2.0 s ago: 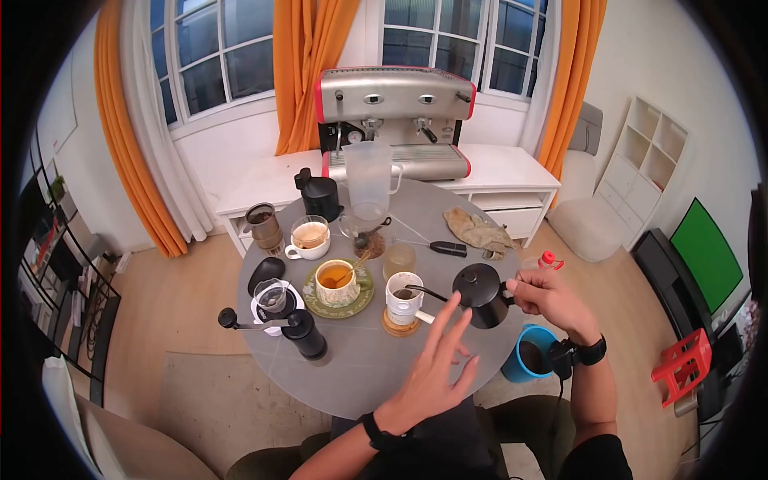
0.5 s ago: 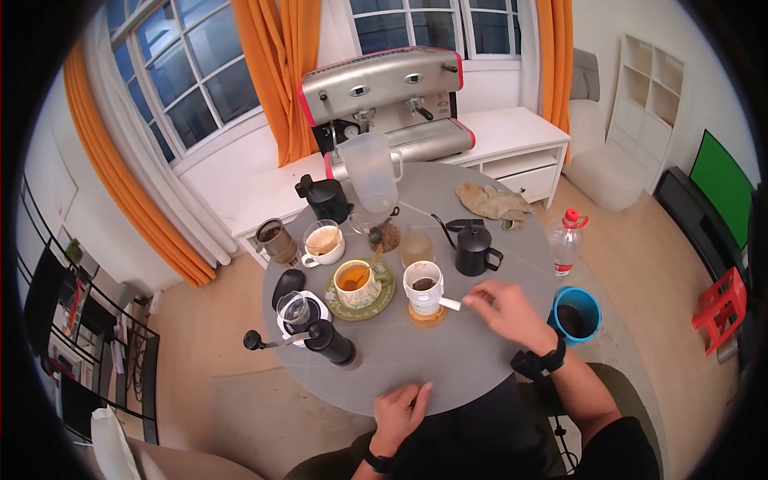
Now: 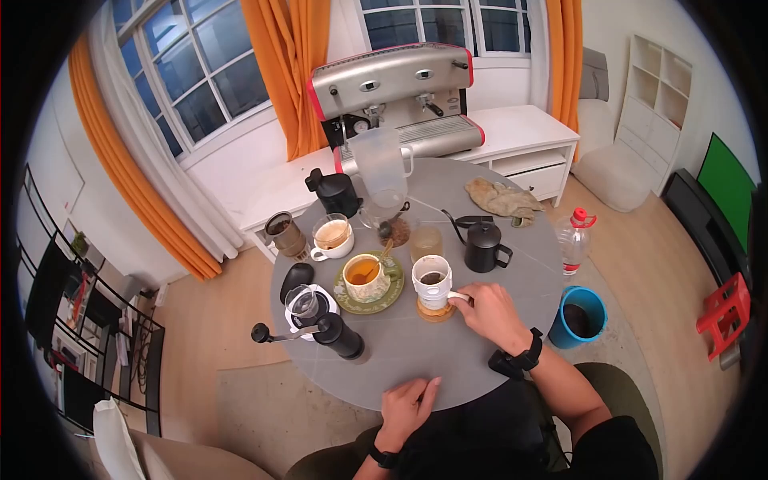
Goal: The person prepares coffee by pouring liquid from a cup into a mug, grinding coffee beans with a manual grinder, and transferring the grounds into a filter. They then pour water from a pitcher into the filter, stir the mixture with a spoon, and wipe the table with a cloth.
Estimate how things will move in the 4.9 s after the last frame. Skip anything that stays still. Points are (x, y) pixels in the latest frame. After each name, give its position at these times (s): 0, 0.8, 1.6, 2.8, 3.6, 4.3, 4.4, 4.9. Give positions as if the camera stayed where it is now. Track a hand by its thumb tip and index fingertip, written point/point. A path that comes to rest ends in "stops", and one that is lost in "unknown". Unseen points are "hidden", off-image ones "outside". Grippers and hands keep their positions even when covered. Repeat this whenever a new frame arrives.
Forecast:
round black kettle lid: (484, 234) (484, 234) (484, 234) (481, 235) (516, 215) (527, 259) stops
left hand: (438, 380)/(424, 395) (436, 379)/(422, 395) (436, 380)/(424, 394) (509, 251)/(466, 235) (516, 264)/(464, 240) (466, 418)/(463, 409) (421, 407)/(402, 397) (373, 352)/(337, 338)
right hand: (455, 301)/(458, 296) (452, 317)/(455, 296) (449, 313)/(448, 292) (482, 233)/(482, 226) (515, 208)/(518, 210) (527, 236)/(526, 227) (487, 276)/(481, 270) (369, 288)/(392, 261)

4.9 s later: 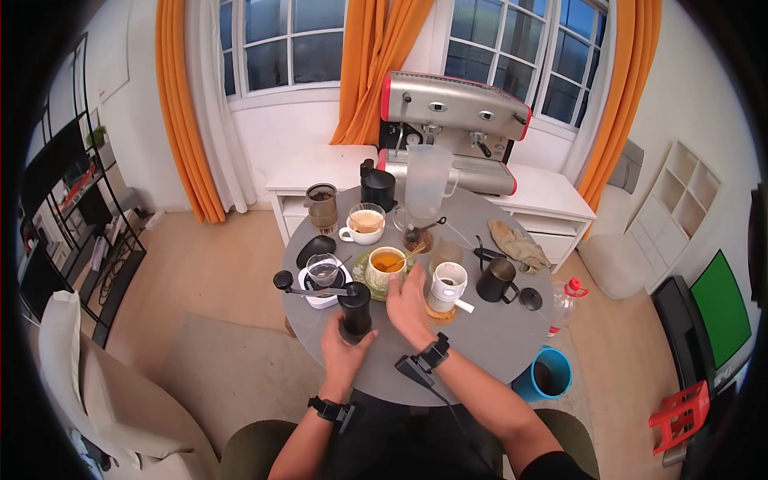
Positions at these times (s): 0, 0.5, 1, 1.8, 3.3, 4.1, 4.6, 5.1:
patterned cream cup with gold spoon: (386, 268) (386, 268) (387, 270) (386, 270) (477, 230) (545, 267) (538, 263) (530, 259)
left hand: (376, 335)/(347, 312) (361, 333)/(336, 316) (360, 333)/(335, 313) (360, 331)/(335, 315) (351, 355)/(326, 339) (401, 362)/(395, 353) stops
right hand: (394, 277)/(419, 261) (394, 262)/(424, 258) (401, 257)/(410, 257) (404, 261)/(398, 281) (503, 215)/(498, 233) (564, 256)/(556, 269) (554, 247)/(550, 260) (542, 243)/(541, 251)

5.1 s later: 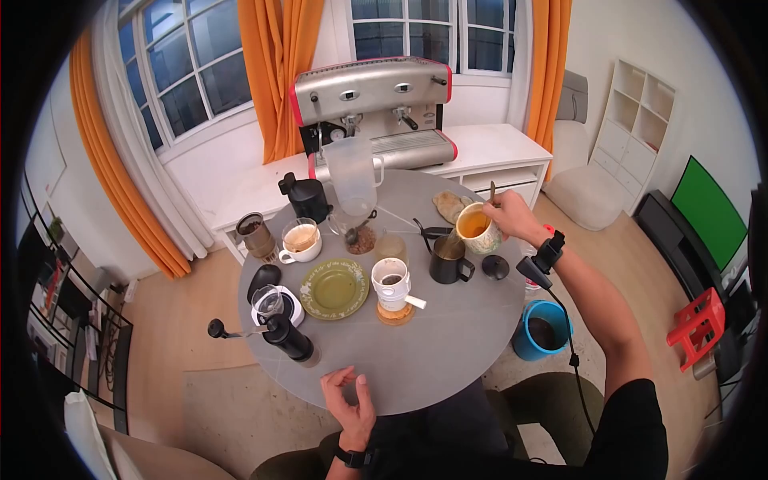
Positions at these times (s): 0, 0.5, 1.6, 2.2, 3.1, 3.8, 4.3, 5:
patterned cream cup with gold spoon: (478, 228) (473, 215) (447, 218) (449, 204) (322, 277) (331, 282) stops
right hand: (486, 207)/(488, 215) (479, 196)/(486, 197) (455, 231)/(448, 206) (462, 186)/(471, 189) (334, 261)/(337, 273) (346, 269)/(350, 278) (343, 267)/(348, 280) (330, 287)/(358, 272)

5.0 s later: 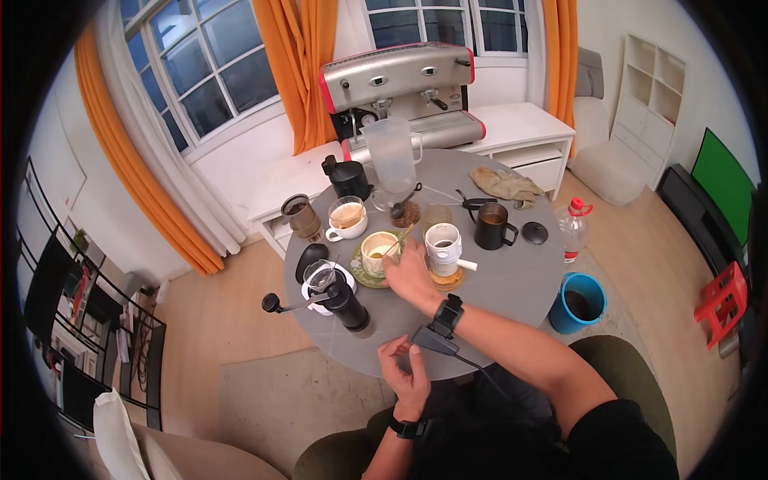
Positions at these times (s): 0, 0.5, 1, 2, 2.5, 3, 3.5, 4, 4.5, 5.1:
round black kettle lid: (534, 233) (534, 233) (534, 233) (534, 233) (534, 233) (531, 233) (537, 214) (490, 210) stops
left hand: (413, 347)/(405, 338) (415, 343)/(409, 337) (438, 335)/(430, 354) stops
right hand: (384, 255)/(409, 241) (489, 290)/(490, 299) (533, 278)/(533, 306) (522, 285)/(527, 305) (528, 282)/(528, 301) (533, 234)/(539, 226) (541, 211)/(543, 206) (494, 204)/(497, 200) (494, 208)/(499, 203) (492, 210)/(494, 197)

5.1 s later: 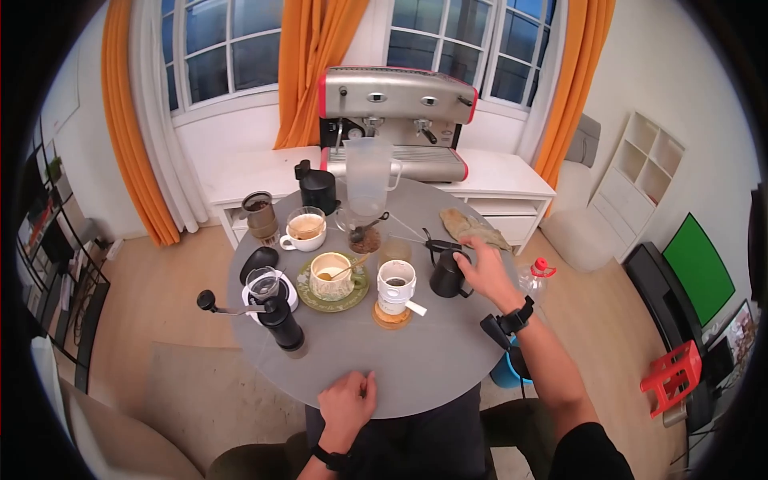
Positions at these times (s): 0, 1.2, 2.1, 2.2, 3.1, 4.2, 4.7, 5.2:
left hand: (372, 375)/(361, 391) (373, 375)/(361, 392) (373, 375)/(362, 391) (373, 375)/(361, 392) (373, 375)/(362, 392) (372, 376)/(363, 392) (356, 377)/(348, 389) (288, 319)/(250, 304)
right hand: (456, 258)/(461, 244) (393, 301)/(403, 249) (388, 296)/(406, 244) (388, 295)/(406, 243) (390, 287)/(409, 238) (484, 237)/(490, 232) (500, 227)/(499, 221) (378, 364)/(383, 366)

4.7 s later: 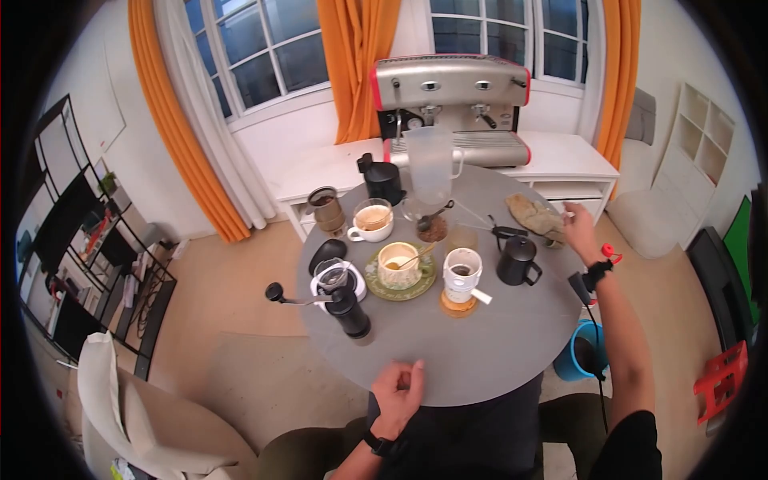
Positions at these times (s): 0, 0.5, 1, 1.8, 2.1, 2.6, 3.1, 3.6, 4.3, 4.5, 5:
black manual coffee grinder: (348, 312) (344, 308) (336, 315) (342, 330) (343, 332) (344, 325) (366, 334) (376, 328) (381, 339) (375, 330) (348, 328)
translucent grinder catch cup: (361, 337) (363, 335) (362, 342) (359, 352) (363, 352) (366, 346) (394, 366) (404, 363) (407, 369) (399, 367) (417, 354)
left hand: (418, 364)/(409, 376) (353, 307)/(317, 294) (356, 306)/(343, 301) (362, 331)/(356, 322) (364, 328)/(357, 322) (358, 312)/(341, 298) (363, 305)/(367, 299) (386, 293)/(380, 290) (397, 311)/(393, 301) (387, 302)/(384, 293) (313, 291)/(319, 287)
right hand: (564, 212)/(563, 206) (439, 352)/(445, 354) (397, 306)/(393, 291) (420, 323)/(409, 306) (331, 415)/(324, 404) (305, 395)/(302, 378) (384, 393)/(371, 362) (395, 381)/(387, 341) (393, 387)/(387, 345) (378, 381)/(397, 334) (404, 377)/(410, 334)

